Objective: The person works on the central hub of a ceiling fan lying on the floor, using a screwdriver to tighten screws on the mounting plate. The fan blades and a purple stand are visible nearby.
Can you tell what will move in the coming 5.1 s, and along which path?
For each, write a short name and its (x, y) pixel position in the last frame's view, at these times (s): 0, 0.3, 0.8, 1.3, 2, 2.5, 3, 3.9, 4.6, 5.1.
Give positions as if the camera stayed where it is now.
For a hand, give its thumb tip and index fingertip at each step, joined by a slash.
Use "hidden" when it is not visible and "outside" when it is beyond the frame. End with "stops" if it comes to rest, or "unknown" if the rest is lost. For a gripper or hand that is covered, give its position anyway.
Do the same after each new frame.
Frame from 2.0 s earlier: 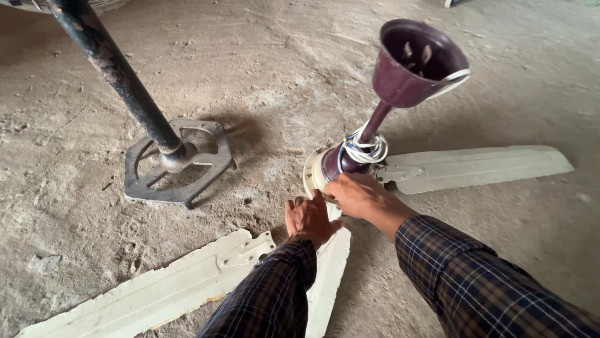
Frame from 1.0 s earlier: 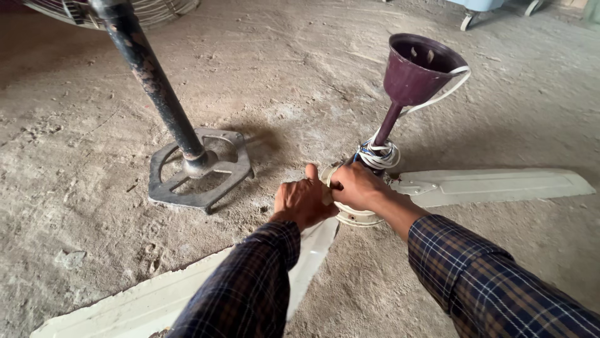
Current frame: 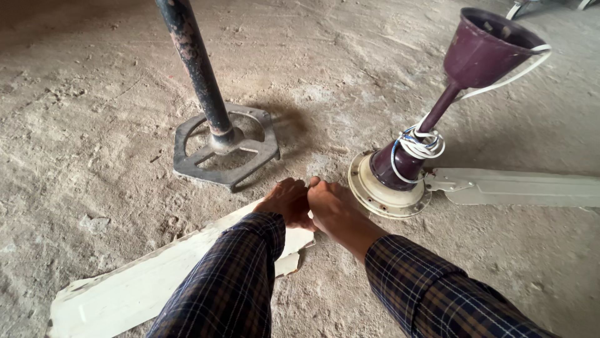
ceiling fan with purple downrod: (409, 158) (409, 158) (409, 158) (409, 158) (412, 149) (414, 147) (414, 148) (415, 147) (411, 148) (413, 152)
detached cream fan blade: (164, 272) (173, 283) (172, 289) (215, 259) stops
left hand: (324, 232)/(306, 208) (322, 239)/(321, 213) (309, 249)/(309, 225) (363, 181)/(358, 179) (370, 190)/(363, 190) (369, 195)/(363, 192) (368, 195)/(368, 194) (368, 201)/(365, 192) stops
right hand: (308, 200)/(314, 194) (322, 229)/(332, 217) (333, 214)/(331, 201) (365, 187)/(365, 167) (386, 179)/(377, 172) (376, 159)/(365, 150) (376, 162)/(371, 150) (372, 158)/(367, 146) (367, 167)/(361, 155) (374, 166)/(368, 163)

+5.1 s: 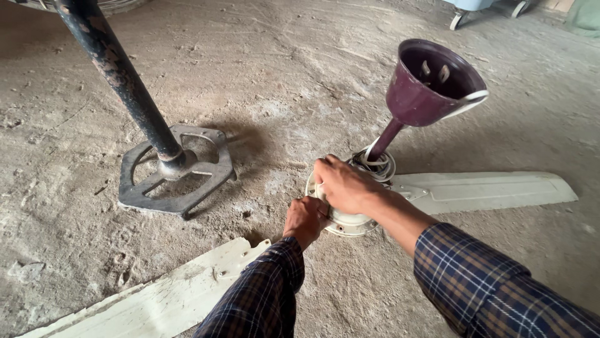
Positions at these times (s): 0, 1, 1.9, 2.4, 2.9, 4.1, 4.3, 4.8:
left hand: (330, 218)/(326, 214) (329, 221)/(325, 211) (312, 233)/(314, 229) (333, 226)/(318, 227) (315, 232)/(304, 230) (324, 210)/(325, 204) (323, 211)/(322, 208) (322, 215)/(323, 203)
right hand: (331, 186)/(325, 183) (329, 190)/(334, 196) (328, 187)/(340, 189) (325, 181)/(337, 185) (329, 180)/(340, 184) (330, 175)/(341, 179) stops

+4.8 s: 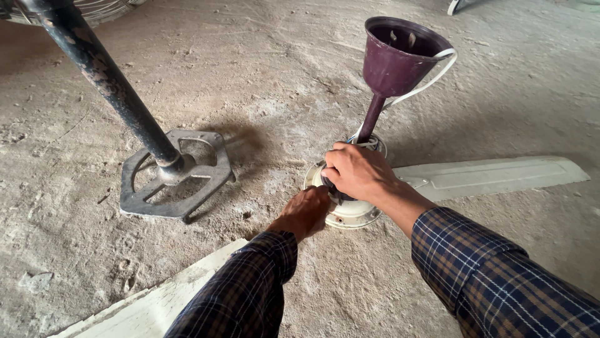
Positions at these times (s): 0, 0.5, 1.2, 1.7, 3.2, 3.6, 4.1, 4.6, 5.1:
left hand: (322, 212)/(323, 200) (328, 207)/(326, 203) (328, 204)/(323, 202) (335, 205)/(331, 197) (336, 200)/(330, 190) (335, 198)/(326, 190) (334, 189)/(322, 168) (338, 185)/(321, 135) (331, 179)/(318, 134)
right hand: (326, 171)/(338, 173) (326, 171)/(337, 173) (324, 172)/(335, 172) (320, 174)/(332, 178) (328, 184)/(330, 176) (341, 180)/(330, 175) (349, 178)/(331, 175) stops

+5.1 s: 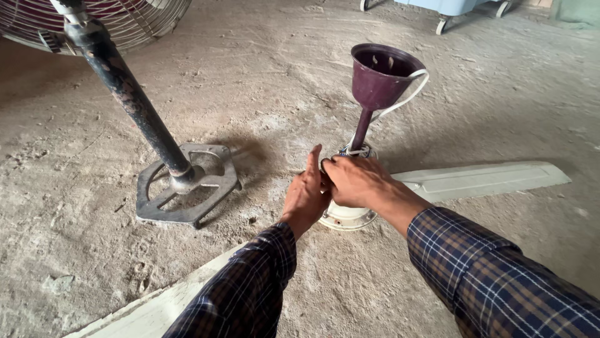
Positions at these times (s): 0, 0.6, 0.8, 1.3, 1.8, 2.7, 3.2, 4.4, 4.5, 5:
ceiling fan with purple downrod: (356, 158) (358, 160) (358, 159) (356, 158) (356, 158) (356, 162) (358, 161) (359, 166) (363, 167) (353, 163)
left hand: (326, 186)/(314, 145) (324, 189)/(318, 148) (323, 184)/(318, 148) (329, 189)/(313, 149) (328, 186)/(309, 141) (333, 194)/(307, 145) (334, 195)/(307, 143) (325, 190)/(303, 147) (332, 192)/(302, 151) (322, 188)/(304, 145)
right hand: (341, 183)/(337, 175) (341, 186)/(339, 182) (336, 186)/(342, 185) (343, 183)/(350, 185) (337, 185)/(343, 182) (343, 184)/(347, 190) (337, 186)/(351, 196) (342, 184)/(347, 194) (344, 181)/(347, 188) (340, 181)/(342, 192)

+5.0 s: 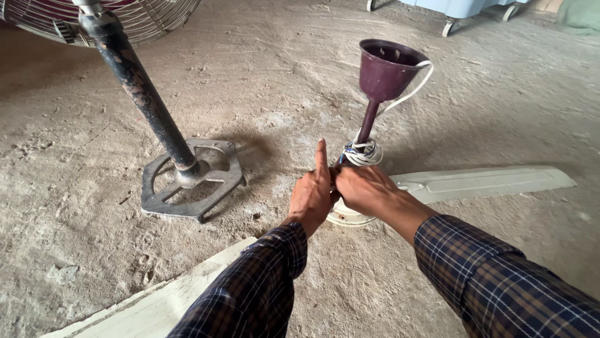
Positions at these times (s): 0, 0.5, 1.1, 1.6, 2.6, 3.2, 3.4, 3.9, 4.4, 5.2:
ceiling fan with purple downrod: (359, 160) (360, 160) (364, 164) (361, 164) (376, 160) (376, 160) (376, 160) (356, 162) (357, 157) (357, 157)
small screwdriver: (333, 198) (333, 198) (333, 201) (333, 198) (290, 192) (289, 189) (289, 189) (310, 177) (313, 176) (316, 174)
left hand: (328, 184)/(311, 141) (331, 186)/(311, 142) (334, 194)/(314, 146) (333, 191)/(321, 148) (269, 204)/(267, 202) (265, 189)/(267, 200) (276, 203)/(275, 213) (333, 212)/(330, 213) (335, 208)/(330, 210) (337, 214)/(338, 214)
right hand: (346, 177)/(347, 188) (348, 181)/(346, 186) (341, 183)/(345, 195) (342, 190)/(345, 193) (290, 191)/(295, 186) (287, 184)/(295, 181) (288, 183)/(292, 180) (308, 172)/(312, 172) (312, 169)/(318, 170) (314, 167)/(320, 166)

